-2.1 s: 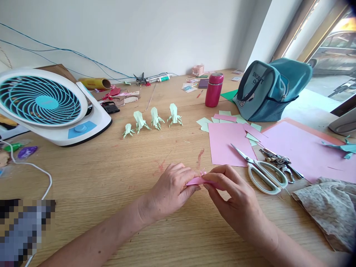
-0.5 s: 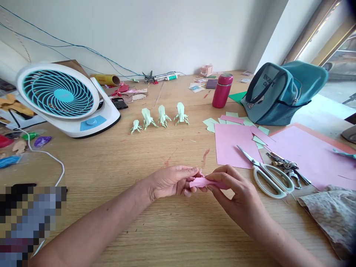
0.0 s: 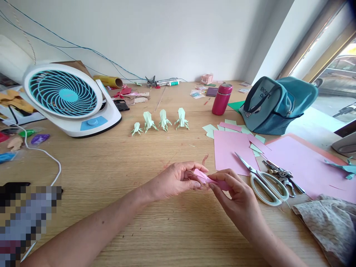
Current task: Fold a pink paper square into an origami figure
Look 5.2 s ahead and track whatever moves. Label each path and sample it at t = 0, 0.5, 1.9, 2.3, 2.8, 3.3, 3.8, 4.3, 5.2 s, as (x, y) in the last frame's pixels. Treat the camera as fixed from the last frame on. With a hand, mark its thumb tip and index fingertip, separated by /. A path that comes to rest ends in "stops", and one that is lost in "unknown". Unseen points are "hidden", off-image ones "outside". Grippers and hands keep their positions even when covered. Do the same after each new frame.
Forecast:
small folded pink paper piece: (199, 174) (197, 176) (198, 172) (198, 172) (200, 173) (200, 174) (199, 174) (190, 173) (189, 173)
left hand: (208, 187)/(210, 175) (206, 182)/(209, 177) (207, 179)/(208, 178) (205, 179)/(208, 175) (208, 181)/(209, 179) (208, 182)/(211, 180) (206, 181)/(207, 174) (195, 172)/(199, 167) (198, 172)/(197, 177)
right hand: (210, 183)/(208, 183) (212, 185)/(206, 181) (213, 184)/(205, 179) (212, 186)/(206, 179) (214, 186)/(211, 185) (214, 186)/(209, 183) (214, 185)/(209, 183) (214, 180)/(214, 177) (215, 178)/(217, 179)

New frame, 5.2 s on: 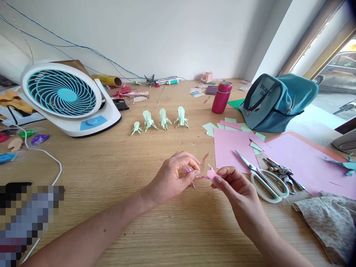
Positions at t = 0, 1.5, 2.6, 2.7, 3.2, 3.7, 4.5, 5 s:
small folded pink paper piece: (189, 171) (206, 186) (203, 191) (202, 192) (203, 190) (200, 178) (206, 182) (208, 188)
larger folded pink paper piece: (213, 176) (199, 217) (196, 215) (196, 218) (197, 215) (218, 205) (223, 193) (216, 200)
left hand: (198, 171)/(198, 175) (207, 186)/(223, 178) (206, 191)/(222, 188) (206, 192)/(221, 188) (205, 188)/(217, 185) (201, 176)/(212, 167) (210, 186)/(218, 178) (214, 191)/(206, 187)
right hand: (215, 176)/(217, 177) (211, 217)/(202, 223) (206, 222)/(205, 229) (206, 225)/(205, 230) (209, 221)/(205, 229) (220, 198)/(216, 208) (220, 187)/(216, 182) (218, 190)/(216, 196)

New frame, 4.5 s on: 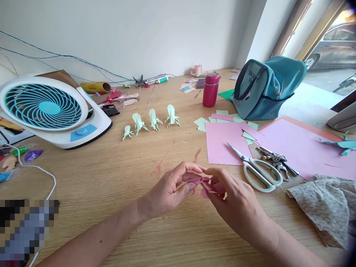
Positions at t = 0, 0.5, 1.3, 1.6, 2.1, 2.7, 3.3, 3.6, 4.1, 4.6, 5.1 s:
larger folded pink paper piece: (211, 190) (204, 198) (204, 202) (204, 202) (203, 202) (212, 188) (208, 180) (209, 185) (208, 184) stops
left hand: (197, 184)/(205, 175) (200, 189)/(193, 186) (195, 185)/(191, 185) (196, 187)/(189, 185) (198, 191)/(192, 189) (195, 186)/(190, 184) (197, 185)/(196, 185) (196, 184)/(194, 185) (197, 185)/(195, 186) (197, 185)/(199, 185) (199, 182)/(202, 182)
right hand: (209, 183)/(204, 179) (206, 188)/(205, 194) (207, 194)/(202, 195) (206, 194)/(197, 190) (204, 193)/(198, 195) (219, 174)/(214, 177) (213, 173)/(208, 176) (205, 184)/(200, 176) (204, 185)/(197, 180) (205, 184)/(201, 184) (206, 183)/(202, 186)

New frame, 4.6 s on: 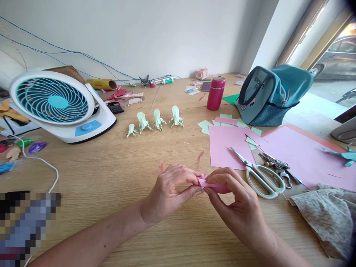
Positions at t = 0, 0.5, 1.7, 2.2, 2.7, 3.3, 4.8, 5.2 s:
small folded pink paper piece: (200, 177) (193, 178) (196, 175) (191, 177) (191, 178) (193, 177) stops
larger folded pink paper piece: (214, 186) (212, 184) (212, 188) (212, 188) (211, 188) (212, 181) stops
left hand: (201, 187)/(203, 186) (203, 183)/(206, 184) (204, 182)/(199, 186) (202, 180)/(199, 180) (202, 181)/(199, 184) (200, 184)/(200, 180) (196, 180)/(198, 175) (197, 181)/(203, 176)
right hand: (209, 186)/(206, 185) (210, 185)/(206, 187) (207, 187)/(201, 184) (205, 185)/(201, 185) (206, 187)/(200, 186) (207, 181)/(204, 180) (209, 174)/(206, 174) (206, 177)/(205, 176)

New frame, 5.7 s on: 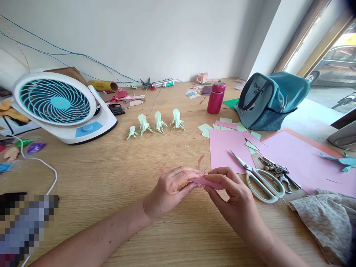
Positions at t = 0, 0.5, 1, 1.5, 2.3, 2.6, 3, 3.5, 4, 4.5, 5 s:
larger folded pink paper piece: (212, 183) (210, 183) (211, 184) (213, 191) (212, 184) (213, 185) (207, 186) (207, 183) (209, 186) (209, 187) (212, 188)
left hand: (197, 182)/(203, 179) (199, 185)/(205, 183) (198, 187)/(206, 184) (196, 186)/(205, 184) (197, 184)/(202, 183) (197, 186)/(204, 183) (198, 188)/(205, 186) (198, 187)/(205, 183) (198, 188)/(205, 185) (200, 189)/(206, 186) (198, 184)/(204, 182)
right hand: (208, 185)/(202, 180) (212, 188)/(203, 181) (210, 187)/(204, 182) (213, 174)/(206, 175) (206, 182)/(208, 183) (205, 185)/(208, 184) (207, 186)/(208, 187) (207, 183)/(209, 177) (206, 184)/(208, 179) (208, 182)/(210, 186) (207, 187)/(206, 186)

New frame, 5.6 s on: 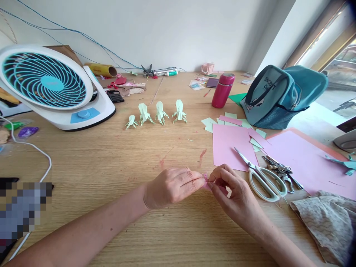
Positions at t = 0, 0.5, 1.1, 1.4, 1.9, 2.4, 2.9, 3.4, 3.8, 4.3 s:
small folded pink paper piece: (204, 179) (204, 184) (205, 187) (206, 188) (204, 186) (198, 177) (199, 179) stops
larger folded pink paper piece: (210, 186) (210, 189) (211, 191) (211, 192) (217, 188) (216, 181) (213, 182) stops
left hand: (199, 186)/(209, 183) (200, 187)/(208, 183) (198, 189)/(207, 185) (199, 188)/(209, 185) (203, 188)/(209, 184) (200, 181)/(208, 175) (201, 183)/(207, 177) (201, 184)/(207, 179) (200, 183)/(203, 182) (202, 186)/(207, 182)
right hand: (210, 182)/(212, 189) (210, 184)/(210, 188) (210, 186)/(211, 192) (210, 185)/(212, 192) (212, 184)/(209, 187) (212, 183)/(205, 179) stops

